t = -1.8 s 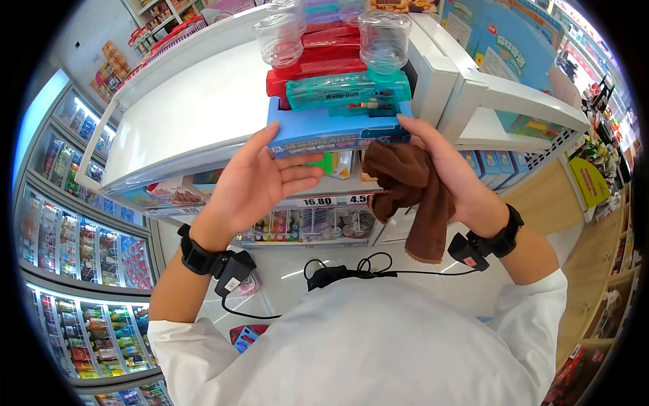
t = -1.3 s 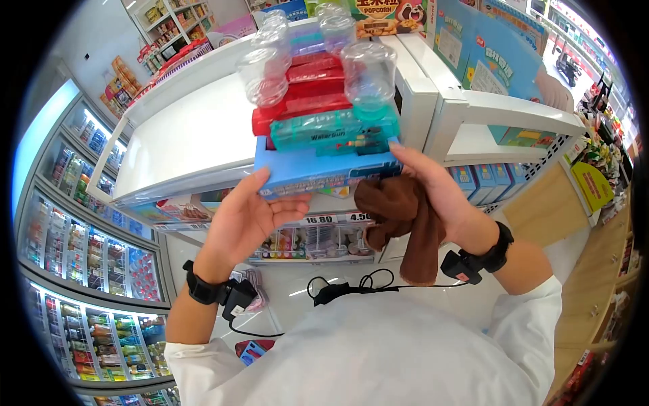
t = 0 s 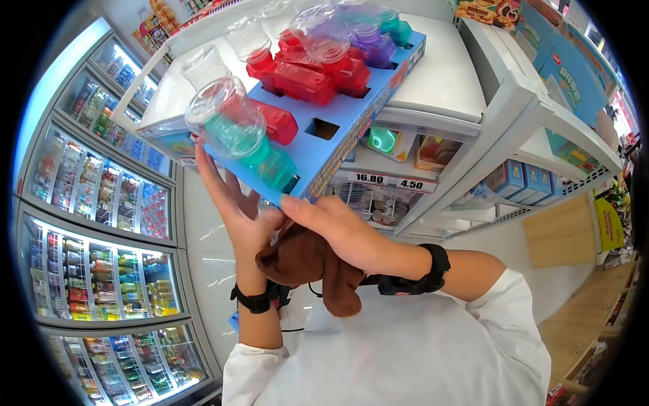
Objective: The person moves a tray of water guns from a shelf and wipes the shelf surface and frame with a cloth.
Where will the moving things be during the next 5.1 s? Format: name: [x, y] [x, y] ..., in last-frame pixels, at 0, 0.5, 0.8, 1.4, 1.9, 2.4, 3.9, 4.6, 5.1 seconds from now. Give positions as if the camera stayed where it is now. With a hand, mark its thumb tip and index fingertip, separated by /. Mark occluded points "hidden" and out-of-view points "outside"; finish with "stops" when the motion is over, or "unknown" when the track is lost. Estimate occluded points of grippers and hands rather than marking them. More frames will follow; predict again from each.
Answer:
blue tray of water guns: [304, 96] [293, 103] [303, 100] [303, 88] [285, 100] [269, 104] [220, 100] [235, 109] [221, 112]
brown cloth: [309, 264] [299, 263] [368, 221] [338, 138] [357, 144] [292, 168] [204, 142] [224, 141] [227, 144]
left hand: [280, 199]/[192, 148] [232, 191]/[265, 167] [255, 183]/[275, 162] [223, 183]/[243, 169] [183, 183]/[207, 173] [160, 156]/[188, 149] [194, 146]/[218, 134] [216, 162]/[232, 148] [199, 157]/[220, 140]
right hand: [288, 192]/[275, 226] [278, 219]/[276, 234] [360, 236]/[354, 191] [336, 159]/[323, 148] [356, 152]/[352, 124] [295, 139]/[287, 138] [211, 153]/[193, 136] [231, 167]/[231, 136] [235, 175]/[227, 142]

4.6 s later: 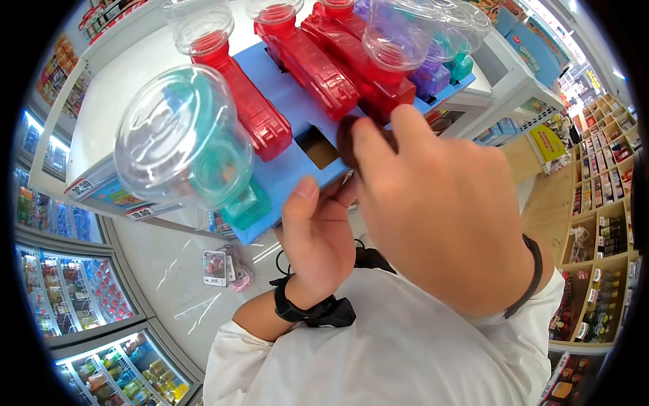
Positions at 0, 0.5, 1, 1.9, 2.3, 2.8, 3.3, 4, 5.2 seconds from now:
brown cloth: [351, 140] [356, 143] [379, 167] [366, 161] [371, 155] [389, 159] [370, 180] [385, 181] [362, 202]
left hand: [303, 181]/[315, 153] [282, 180]/[307, 142] [285, 179]/[326, 149] [275, 170]/[321, 140] [278, 170]/[315, 143] [292, 165]/[325, 147] [290, 185]/[340, 159] [292, 172]/[311, 128] [281, 167]/[344, 153]
right hand: [389, 176]/[377, 129] [394, 186]/[375, 139] [399, 217]/[372, 129] [398, 206]/[377, 132] [399, 184]/[375, 119] [373, 163]/[348, 131] [382, 192]/[334, 161] [408, 197]/[369, 113] [386, 226]/[346, 143]

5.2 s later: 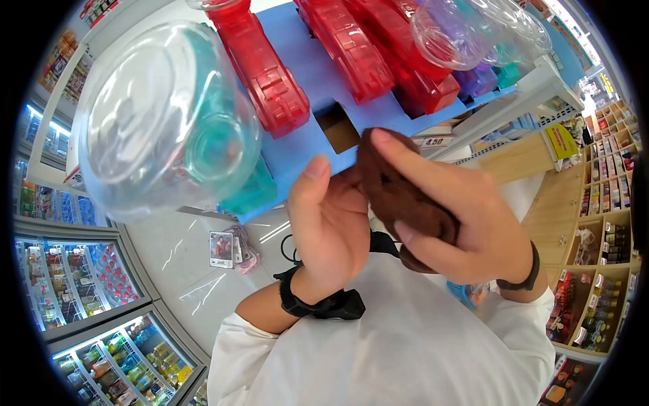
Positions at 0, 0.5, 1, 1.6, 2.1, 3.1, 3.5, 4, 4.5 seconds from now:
blue tray of water guns: [350, 76] [350, 82] [363, 83] [366, 78] [354, 70] [365, 67] [369, 65] [365, 62] [363, 69]
brown cloth: [401, 198] [393, 240] [388, 189] [448, 156] [437, 137] [462, 129] [451, 127] [435, 129] [443, 153]
left hand: [310, 154]/[379, 140] [297, 154]/[355, 117] [296, 161]/[353, 135] [287, 152]/[317, 99] [277, 144]/[306, 94] unknown
right hand: [421, 224]/[388, 130] [421, 252]/[372, 196] [420, 219]/[389, 150] [465, 186]/[454, 114] [449, 167]/[454, 97] [467, 176]/[460, 136] [456, 179]/[457, 117] [457, 164]/[441, 122] [464, 194]/[448, 130]

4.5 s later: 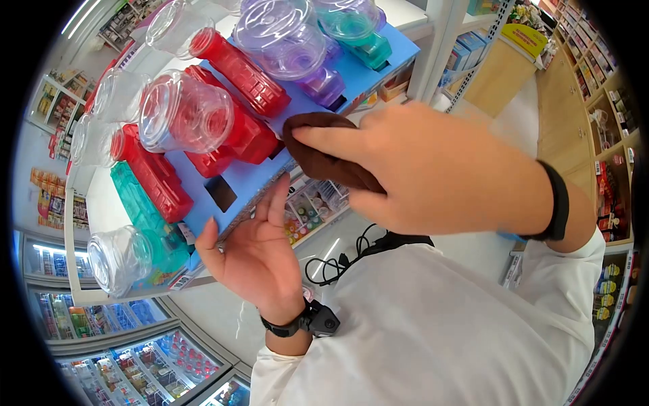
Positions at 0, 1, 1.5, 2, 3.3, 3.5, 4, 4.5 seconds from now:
blue tray of water guns: [233, 132] [234, 128] [233, 130] [216, 114] [241, 98] [243, 97] [241, 100] [242, 94]
brown cloth: [324, 157] [351, 104] [363, 128] [420, 72] [396, 72] [390, 66] [374, 36] [374, 27]
left hand: [203, 220]/[214, 168] [194, 218]/[208, 171] [188, 222]/[204, 177] [150, 223]/[172, 179] [253, 139]/[254, 116] [258, 144]/[255, 122] [255, 146]/[256, 124] [259, 139]/[258, 116]
right hand: [370, 180]/[321, 133] [372, 136]/[354, 76] [395, 148]/[357, 111] [453, 87]/[401, 49] [425, 72]/[374, 63] [421, 66]/[372, 60] [399, 37]/[348, 29] [389, 30]/[339, 23]

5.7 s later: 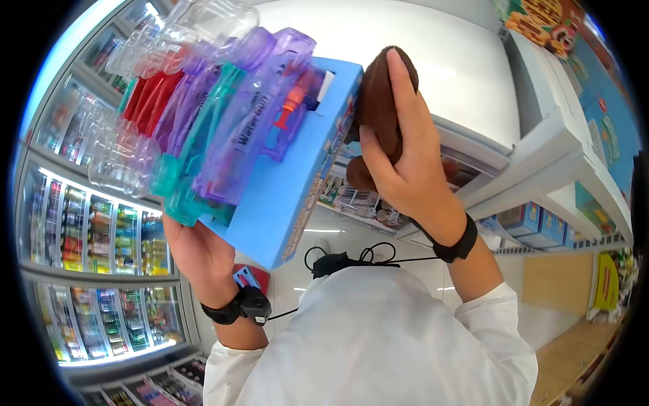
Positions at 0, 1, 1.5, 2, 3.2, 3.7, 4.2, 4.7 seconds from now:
blue tray of water guns: [218, 137] [168, 199] [183, 204] [161, 225] [201, 235] [204, 239] [226, 219] [250, 210]
brown cloth: [380, 110] [268, 248] [276, 194] [282, 257] [220, 246] [219, 236] [240, 208] [244, 231]
left hand: [171, 186]/[188, 158] [149, 257]/[156, 232] [155, 263]/[162, 238] [155, 274]/[158, 249] [186, 258]/[186, 250] [195, 254]/[196, 251] [214, 224]/[214, 225] [239, 214]/[239, 215]
right hand: [373, 131]/[385, 57] [281, 260]/[239, 256] [278, 204]/[256, 147] [289, 267]/[265, 252] [210, 234]/[213, 229] [209, 227]/[213, 223] [238, 201]/[242, 197] [246, 226]/[251, 224]

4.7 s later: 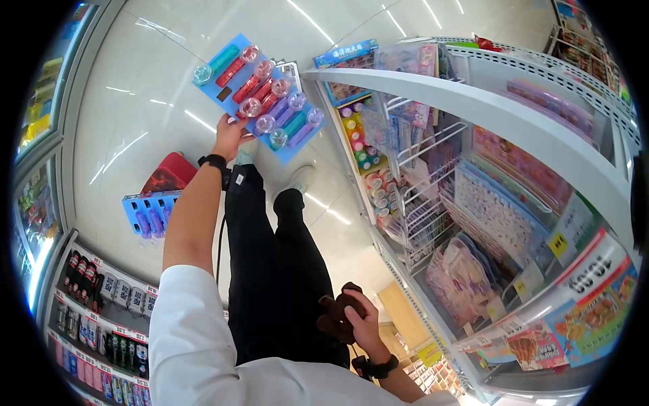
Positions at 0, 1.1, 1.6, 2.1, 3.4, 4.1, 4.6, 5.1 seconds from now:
brown cloth: [339, 315] [391, 374] outside outside [501, 383] [514, 389] [503, 376] [519, 381]
left hand: [246, 117]/[241, 109] [171, 96]/[176, 72] outside outside [543, 395]/[549, 385] [542, 398]/[547, 388] stops
right hand: [345, 306]/[345, 290] [382, 378]/[398, 348] outside outside [499, 382]/[506, 379] [520, 392]/[528, 386] [502, 380]/[507, 376] [517, 382]/[524, 376]

